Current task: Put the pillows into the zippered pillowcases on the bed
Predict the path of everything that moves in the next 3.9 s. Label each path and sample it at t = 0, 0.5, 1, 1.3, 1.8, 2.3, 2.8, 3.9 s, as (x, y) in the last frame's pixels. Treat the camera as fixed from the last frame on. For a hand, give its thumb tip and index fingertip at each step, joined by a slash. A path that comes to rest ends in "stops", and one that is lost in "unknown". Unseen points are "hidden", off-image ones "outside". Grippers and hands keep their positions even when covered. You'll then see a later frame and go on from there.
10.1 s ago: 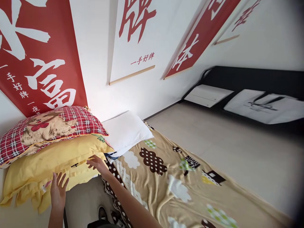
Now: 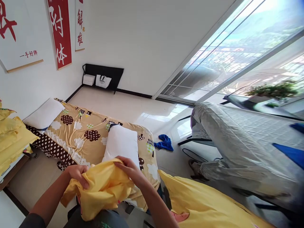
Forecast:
yellow zippered pillowcase: (100, 187) (88, 165) (93, 134) (103, 128) (101, 122) (106, 116) (103, 114) (96, 106)
left hand: (87, 186)/(90, 180) (90, 148)/(89, 150) (85, 125)/(87, 126) (98, 123)/(100, 123) (86, 126)/(88, 131) (103, 115)/(103, 117) (92, 102)/(88, 103) (77, 92)/(73, 95)
right hand: (115, 161)/(112, 163) (100, 158)/(102, 159) (113, 134)/(111, 133) (110, 124)/(109, 129) (106, 111)/(103, 115) (109, 109)/(106, 113) (114, 115)/(113, 119) (122, 111)/(121, 114)

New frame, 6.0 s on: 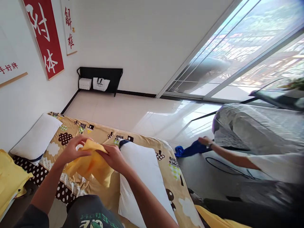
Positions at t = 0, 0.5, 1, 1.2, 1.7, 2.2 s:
yellow zippered pillowcase: (91, 162) (143, 162) (112, 168) (104, 170) (114, 162) (121, 160)
left hand: (93, 153)/(94, 142) (67, 161)/(66, 164) (92, 151)/(88, 152) (93, 157)/(95, 148) (83, 167)/(83, 167) unknown

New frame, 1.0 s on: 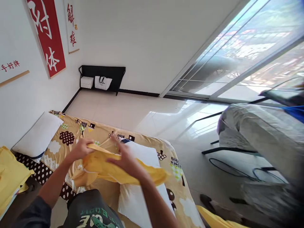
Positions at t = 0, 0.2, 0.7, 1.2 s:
yellow zippered pillowcase: (112, 167) (103, 169) (114, 162) (120, 159)
left hand: (92, 150)/(88, 151) (93, 155)/(95, 147) (83, 166)/(83, 165) unknown
right hand: (111, 152)/(113, 142) (104, 147)/(106, 154) (132, 144)/(129, 143) (150, 148)/(150, 147)

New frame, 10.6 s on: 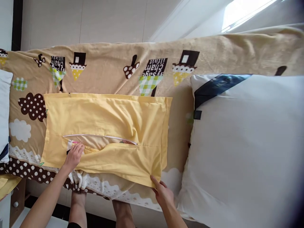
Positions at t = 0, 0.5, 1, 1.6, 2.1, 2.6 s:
left hand: (77, 152)/(83, 147) (73, 143)/(73, 141) (43, 160)/(44, 161) (41, 160)/(40, 161) (47, 161)/(47, 160) (45, 162)/(46, 159)

